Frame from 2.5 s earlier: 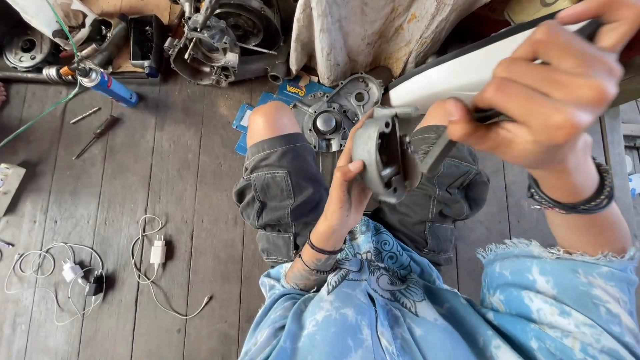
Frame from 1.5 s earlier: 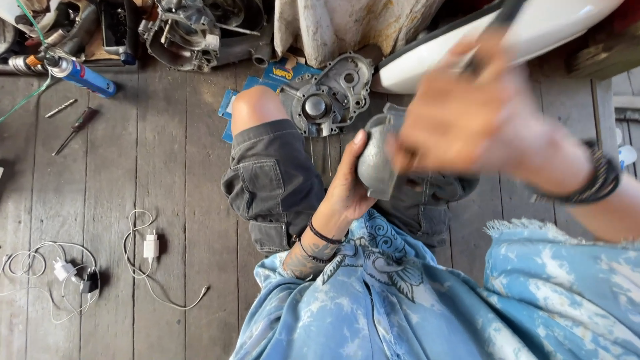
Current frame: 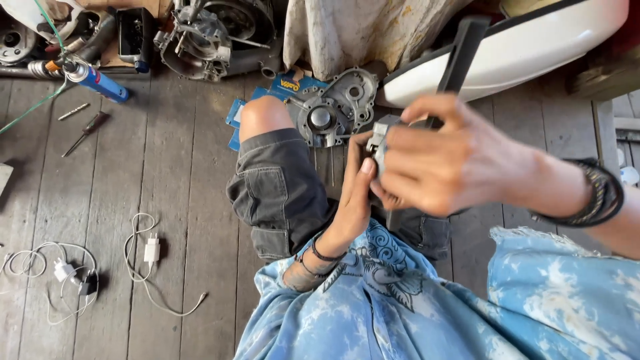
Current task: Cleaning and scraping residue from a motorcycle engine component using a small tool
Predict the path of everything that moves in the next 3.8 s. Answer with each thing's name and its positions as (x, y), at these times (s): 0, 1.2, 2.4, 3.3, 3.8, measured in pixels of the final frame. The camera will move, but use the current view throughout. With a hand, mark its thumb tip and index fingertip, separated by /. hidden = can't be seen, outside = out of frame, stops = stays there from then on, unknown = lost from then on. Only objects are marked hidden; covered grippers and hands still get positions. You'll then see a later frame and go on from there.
grey metal gear selector housing: (380, 145) (411, 182) (386, 200) (376, 187) (377, 193)
black-handled wire brush: (438, 110) (493, 118) (465, 116) (473, 121) (464, 125)
left hand: (367, 163)/(379, 141) (400, 187)/(397, 168) (364, 206)/(362, 183) (359, 203)/(356, 186) (362, 204)/(357, 190)
right hand: (376, 172)/(421, 170) (431, 157)/(477, 163) (414, 148)/(436, 157) (418, 153)/(451, 159) (408, 165)/(445, 172)

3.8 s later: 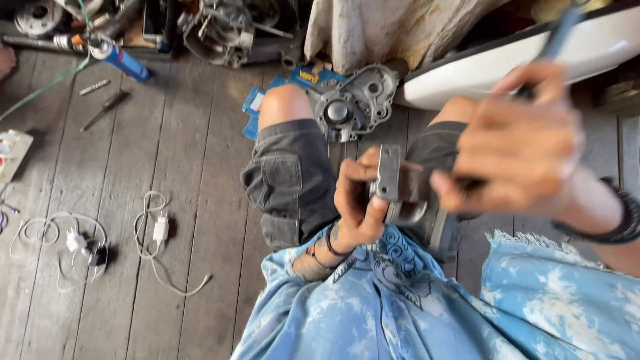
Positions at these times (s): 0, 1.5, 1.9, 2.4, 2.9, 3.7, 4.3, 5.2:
grey metal gear selector housing: (399, 188) (405, 190) (404, 194) (411, 198) (428, 206) (433, 205) (444, 212) (442, 204)
black-handled wire brush: (500, 125) (533, 156) (546, 149) (527, 134) (525, 118) (493, 119) (498, 109) (513, 104)
left hand: (383, 198)/(379, 184) (383, 196)/(378, 183) (384, 198)/(377, 183) (393, 207)/(390, 192) (410, 217)/(404, 199) (413, 211)/(409, 193) (425, 223)/(422, 203) (422, 217)/(416, 198)
right hand: (437, 161)/(472, 172) (455, 188)/(486, 197) (467, 165)/(512, 187) (458, 157)/(494, 162) (450, 143)/(496, 161) (428, 129)/(480, 145) (435, 139)/(491, 159) (447, 130)/(488, 146)

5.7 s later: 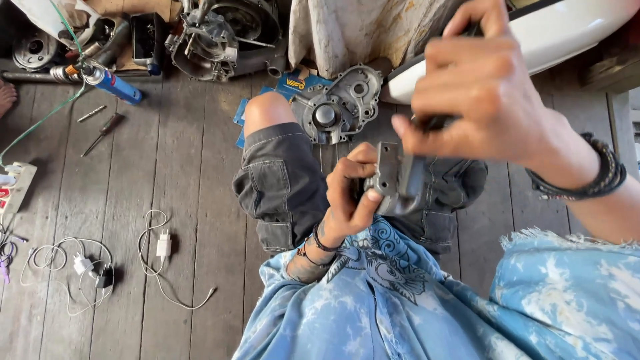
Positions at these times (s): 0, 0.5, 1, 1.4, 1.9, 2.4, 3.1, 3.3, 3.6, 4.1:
grey metal gear selector housing: (394, 180) (387, 181) (368, 156) (366, 152) (390, 143) (375, 113) (373, 110) (377, 107) (399, 94) (342, 132)
black-handled wire brush: (450, 90) (454, 110) (467, 124) (472, 122) (494, 118) (484, 130) (434, 117) (432, 155) (483, 121) (479, 124)
left hand: (376, 194)/(370, 179) (371, 188)/(368, 172) (354, 173)/(346, 170) (352, 167)/(349, 159) (368, 134)/(366, 99) (332, 100)/(373, 66) (320, 118)/(371, 84) (321, 126)/(360, 84) (393, 141)/(352, 90) (352, 184)/(355, 91)
right hand: (387, 119)/(436, 128) (383, 147)/(430, 151) (401, 140)/(429, 154) (413, 137)/(441, 156) (425, 133)/(455, 140) (422, 179)/(448, 137) (375, 167)/(417, 102) (385, 162)/(421, 94) (452, 116)/(430, 97) (433, 149)/(430, 109)

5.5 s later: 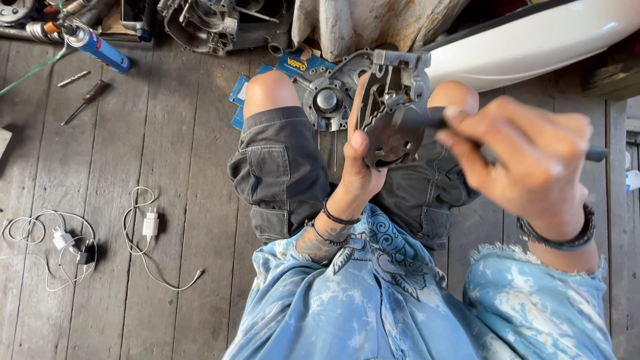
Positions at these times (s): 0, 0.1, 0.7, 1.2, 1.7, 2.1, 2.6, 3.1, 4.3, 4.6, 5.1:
grey metal gear selector housing: (393, 112) (393, 112) (390, 121) (381, 117) (397, 118) (396, 119) (386, 119) (395, 122) (363, 117) (365, 113) (391, 122)
black-handled wire brush: (495, 137) (479, 161) (470, 153) (455, 177) (489, 147) (482, 149) (473, 157) (487, 146) (476, 149) (481, 152) (523, 109)
left hand: (358, 133)/(368, 77) (355, 131)/(369, 78) (346, 147)/(374, 83) (331, 141)/(394, 119) (351, 142)/(370, 80) (355, 147)/(374, 81) (345, 147)/(357, 85) (359, 151)/(375, 81) (327, 140)/(366, 96) (323, 128)/(370, 103) (357, 133)/(376, 82)
right hand: (438, 133)/(453, 131) (426, 162)/(433, 150) (393, 187)/(423, 118) (444, 168)/(413, 125) (425, 152)/(437, 136) (422, 155)/(433, 140) (417, 168)/(422, 149) (419, 152)/(431, 136) (421, 150)/(435, 139) (418, 157)/(426, 145) (447, 140)/(427, 142)

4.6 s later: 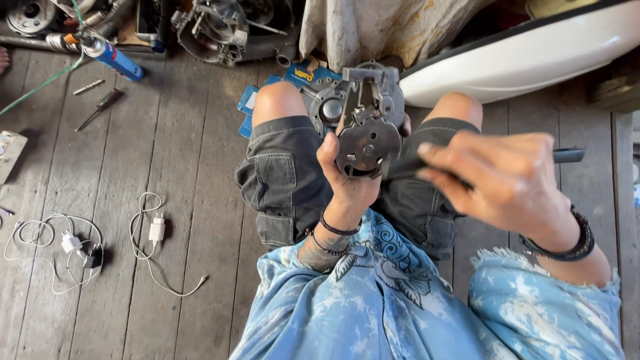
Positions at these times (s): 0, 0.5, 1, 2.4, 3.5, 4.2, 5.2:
grey metal gear selector housing: (370, 122) (396, 130) (395, 130) (397, 125) (410, 126) (402, 130) (399, 132)
black-handled wire brush: (484, 160) (523, 118) (523, 117) (496, 140) (508, 106) (483, 128) (488, 141)
left hand: (329, 136)/(375, 112) (362, 141)/(381, 92) (360, 140)/(384, 105) (369, 128)/(382, 90) (390, 130)/(397, 94) (373, 130)/(394, 93) (366, 132)/(382, 91)
right hand: (422, 165)/(429, 153) (450, 148)/(430, 149) (434, 155)/(424, 152) (423, 151)/(434, 136) (445, 128)/(415, 148) (420, 161)/(405, 160) (414, 168)/(409, 155)

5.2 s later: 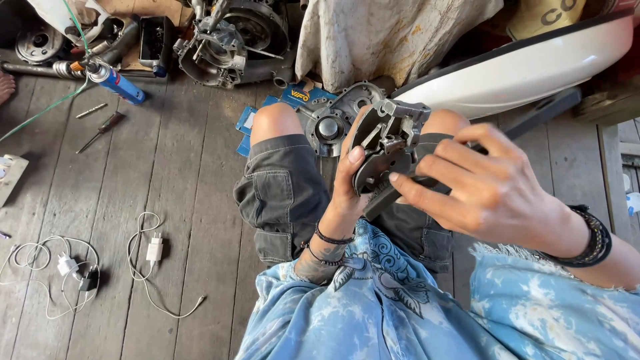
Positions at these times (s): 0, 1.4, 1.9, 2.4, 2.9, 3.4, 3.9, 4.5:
grey metal gear selector housing: (389, 146) (377, 148) (373, 147) (368, 149) (375, 150) (377, 152) (369, 152) (378, 148)
black-handled wire brush: (470, 152) (469, 164) (461, 165) (469, 164) (464, 164) (462, 164) (478, 158) (462, 165)
left hand: (357, 147)/(372, 107) (347, 154)/(361, 116) (342, 153)/(354, 113) (334, 156)/(348, 115) (348, 160)/(358, 116) (351, 166)/(376, 109) (347, 165)/(369, 109) (361, 164)/(378, 109)
right hand: (403, 179)/(398, 167) (406, 176)/(416, 160) (405, 168)/(417, 155) (414, 167)/(424, 155) (405, 172)/(420, 159) (407, 174)/(417, 154) (422, 160)/(434, 147) (408, 181)/(418, 163)

